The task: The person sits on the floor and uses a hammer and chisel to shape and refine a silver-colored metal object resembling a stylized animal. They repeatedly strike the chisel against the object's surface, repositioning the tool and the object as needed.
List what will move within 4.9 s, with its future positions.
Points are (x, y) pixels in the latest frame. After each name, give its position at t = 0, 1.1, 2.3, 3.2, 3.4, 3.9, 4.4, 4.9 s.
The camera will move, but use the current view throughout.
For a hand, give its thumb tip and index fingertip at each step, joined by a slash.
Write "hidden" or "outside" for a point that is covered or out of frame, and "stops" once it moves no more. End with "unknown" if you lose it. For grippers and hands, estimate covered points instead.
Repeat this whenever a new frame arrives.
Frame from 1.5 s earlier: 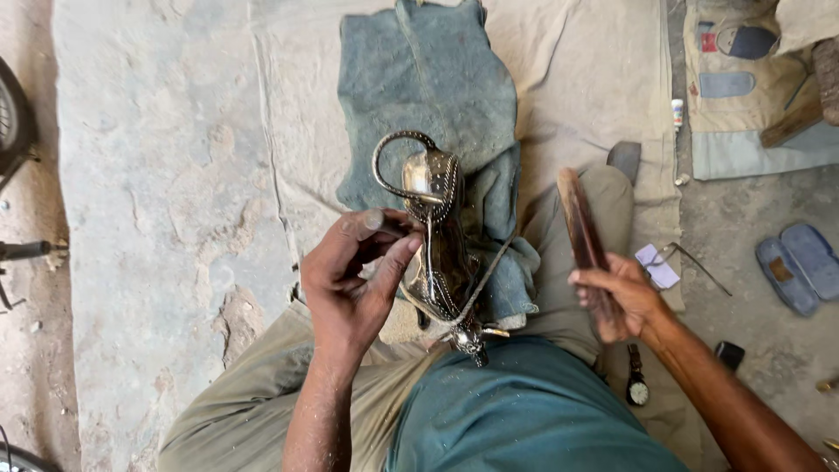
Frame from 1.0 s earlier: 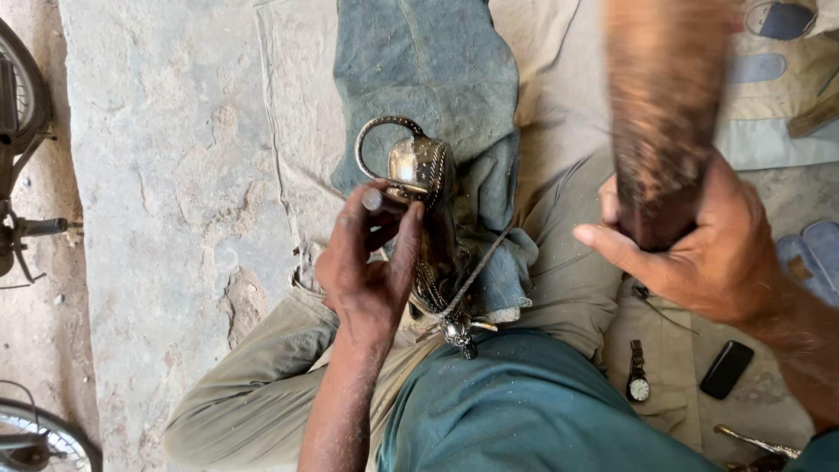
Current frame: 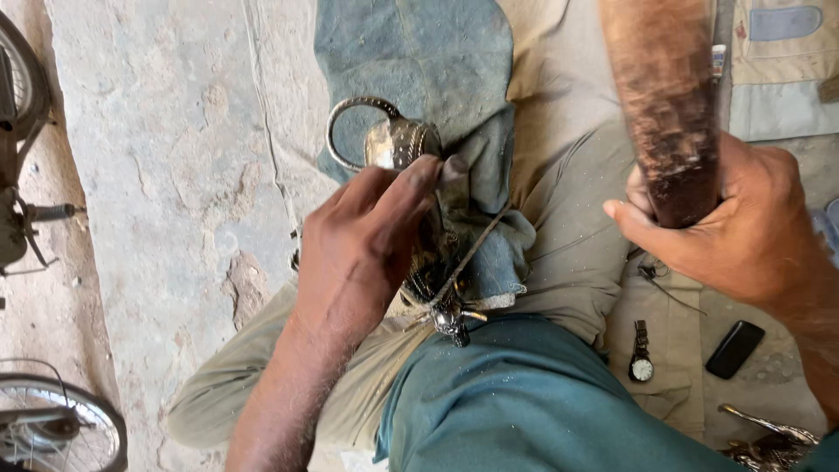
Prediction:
wooden mallet stick: (666, 98) (647, 76) (316, 116) (686, 116) (630, 130) (641, 158) (721, 217) (527, 99)
small steel chisel: (443, 176) (369, 175) (359, 210) (428, 181) (446, 173) (477, 192) (385, 193) (375, 169)
left hand: (415, 216)/(429, 162) (397, 200)/(357, 152) (394, 211)/(351, 198) (420, 213)/(408, 171) (430, 210)/(428, 162) (430, 216)/(460, 173) (409, 217)/(393, 176) (405, 205)/(368, 152)
right hand: (621, 218)/(644, 178) (637, 153)/(644, 93) (604, 147)/(508, 69) (624, 164)/(621, 106) (627, 184)/(633, 142) (604, 229)/(621, 208) (593, 248)/(620, 240) (639, 135)/(628, 91)

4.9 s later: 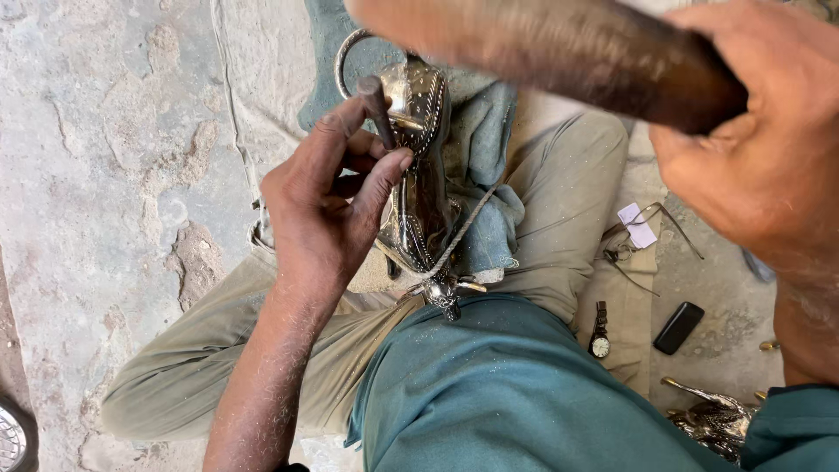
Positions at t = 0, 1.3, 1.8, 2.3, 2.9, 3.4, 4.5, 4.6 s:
wooden mallet stick: (551, 52) hidden (503, 85) (659, 105) (618, 207) (655, 147) (373, 26) (388, 79)
small steel chisel: (380, 115) (361, 175) (412, 143) (459, 140) (494, 191) (400, 140) (360, 157) (366, 164)
left hand: (407, 159)/(375, 95) (397, 172)/(359, 155) (417, 177)/(401, 146) (440, 179)/(449, 128) (443, 199)/(490, 172) (418, 177)/(403, 118) (397, 179)/(362, 161) (399, 179)/(365, 160)

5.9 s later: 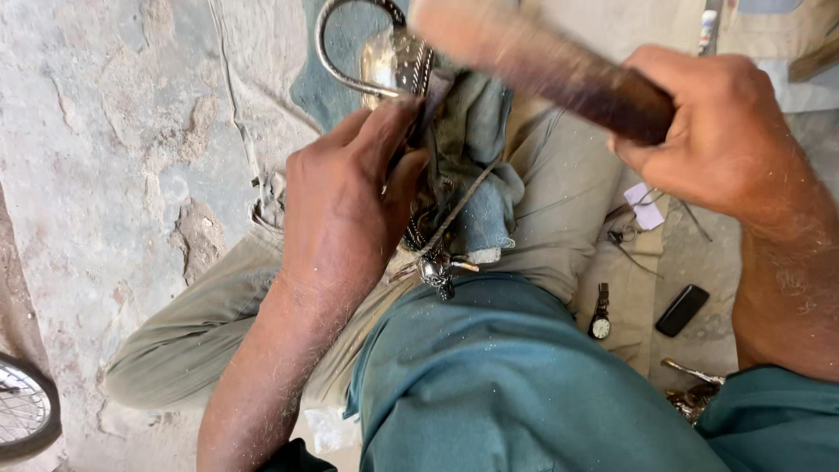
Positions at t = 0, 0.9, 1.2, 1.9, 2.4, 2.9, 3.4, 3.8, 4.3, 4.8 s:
wooden mallet stick: (544, 68) (704, 156) (585, 176) (595, 193) outside outside outside outside outside outside
small steel chisel: (425, 113) (479, 148) (483, 164) (353, 87) (405, 73) (418, 98) (393, 88) (376, 66) (369, 65) (400, 84)
silver bull figurine with looped tail: (414, 151) (414, 151) (414, 151) (406, 158) (386, 162) (400, 164) stops
left hand: (420, 155)/(417, 101) (432, 174)/(468, 133) (437, 170)/(476, 140) (381, 136)/(356, 93) (403, 124)/(397, 45) (404, 125)/(421, 55) (403, 129)/(372, 61) (409, 114)/(361, 47) (409, 112)/(360, 58) (413, 128)/(379, 50)
right hand: (611, 128)/(625, 95) (587, 203)/(617, 196) (589, 213)/(607, 208) (570, 212)/(579, 188) (623, 215)/(648, 168) (823, 121)/outside outside outside outside outside

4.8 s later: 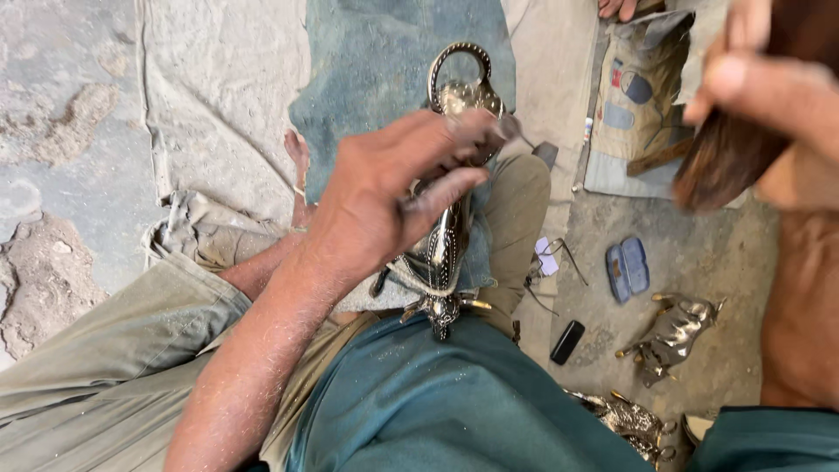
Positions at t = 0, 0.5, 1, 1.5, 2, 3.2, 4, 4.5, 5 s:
wooden mallet stick: (754, 125) (778, 138) (647, 218) (673, 224) (773, 111) (659, 41) (761, 157) (676, 146) (658, 221)
small steel chisel: (490, 139) (524, 144) (527, 192) (503, 196) (486, 136) (423, 126) (499, 154) (517, 157) (518, 205)
left hand: (481, 176)/(490, 110) (494, 174)/(533, 117) (489, 201)/(541, 164) (480, 194)/(515, 166) (470, 176)/(478, 112) (447, 172)/(419, 114) (482, 192)/(489, 137) (489, 192)/(521, 132) (488, 220)/(532, 179)
right hand: (709, 83)/(717, 79) (660, 227)/(685, 204) (655, 243)/(682, 235) (654, 241)/(685, 226) (713, 204)/(746, 165) (647, 104)/(660, 58) (675, 146)/(703, 99) (661, 234)/(677, 206) (653, 261)/(690, 235)

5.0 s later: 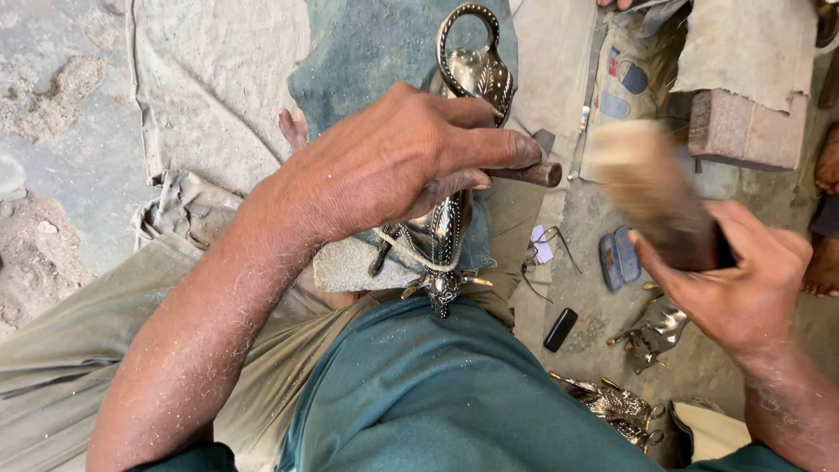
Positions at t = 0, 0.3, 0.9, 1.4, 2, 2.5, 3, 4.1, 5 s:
wooden mallet stick: (655, 197) (778, 198) (808, 107) (674, 59) (726, 90) (767, 115) (617, 149) (747, 219) (670, 41)
small steel chisel: (522, 172) (508, 151) (481, 117) (464, 111) (416, 114) (487, 131) (511, 139) (475, 122) (436, 123)
left hand: (491, 188)/(537, 145) (488, 175)/(521, 135) (468, 159)/(482, 101) (464, 158)/(464, 90) (437, 160)/(413, 106) (476, 177)/(479, 114) (495, 174)/(519, 112) (467, 172)/(478, 103) (450, 171)/(429, 108)
right hand: (649, 236)/(686, 210) (654, 237)/(696, 215) (716, 163)/(751, 121) (667, 88)/(658, 56) (677, 92)/(679, 48) (670, 117)/(686, 78) (647, 227)/(665, 211) (741, 193)/(747, 179) (661, 82)/(626, 101)

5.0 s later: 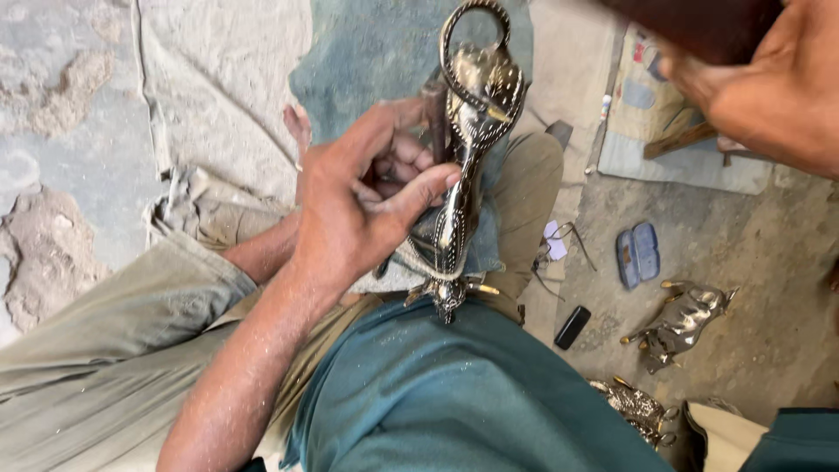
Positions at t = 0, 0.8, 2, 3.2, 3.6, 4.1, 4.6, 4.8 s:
wooden mallet stick: (701, 26) (772, 61) (720, 175) (626, 42) (616, 66) (750, 84) (748, 86) (744, 105)
small steel chisel: (438, 125) (480, 133) (536, 181) (522, 101) (523, 107) (519, 103) (517, 121) (511, 122)
left hand: (452, 175)/(430, 109) (476, 179)/(469, 109) (500, 202)/(543, 149) (506, 145)/(520, 85) (508, 144)/(519, 88) (494, 153)/(510, 93) (496, 164)/(505, 113) (493, 168)/(502, 116)
right hand: (689, 72)/(649, 92) (681, 84)/(695, 85) (623, 203)/(648, 187) (691, 102)/(717, 59) (672, 118)/(681, 74) (678, 114)/(696, 63) (679, 119)/(697, 90) (682, 125)/(696, 107)

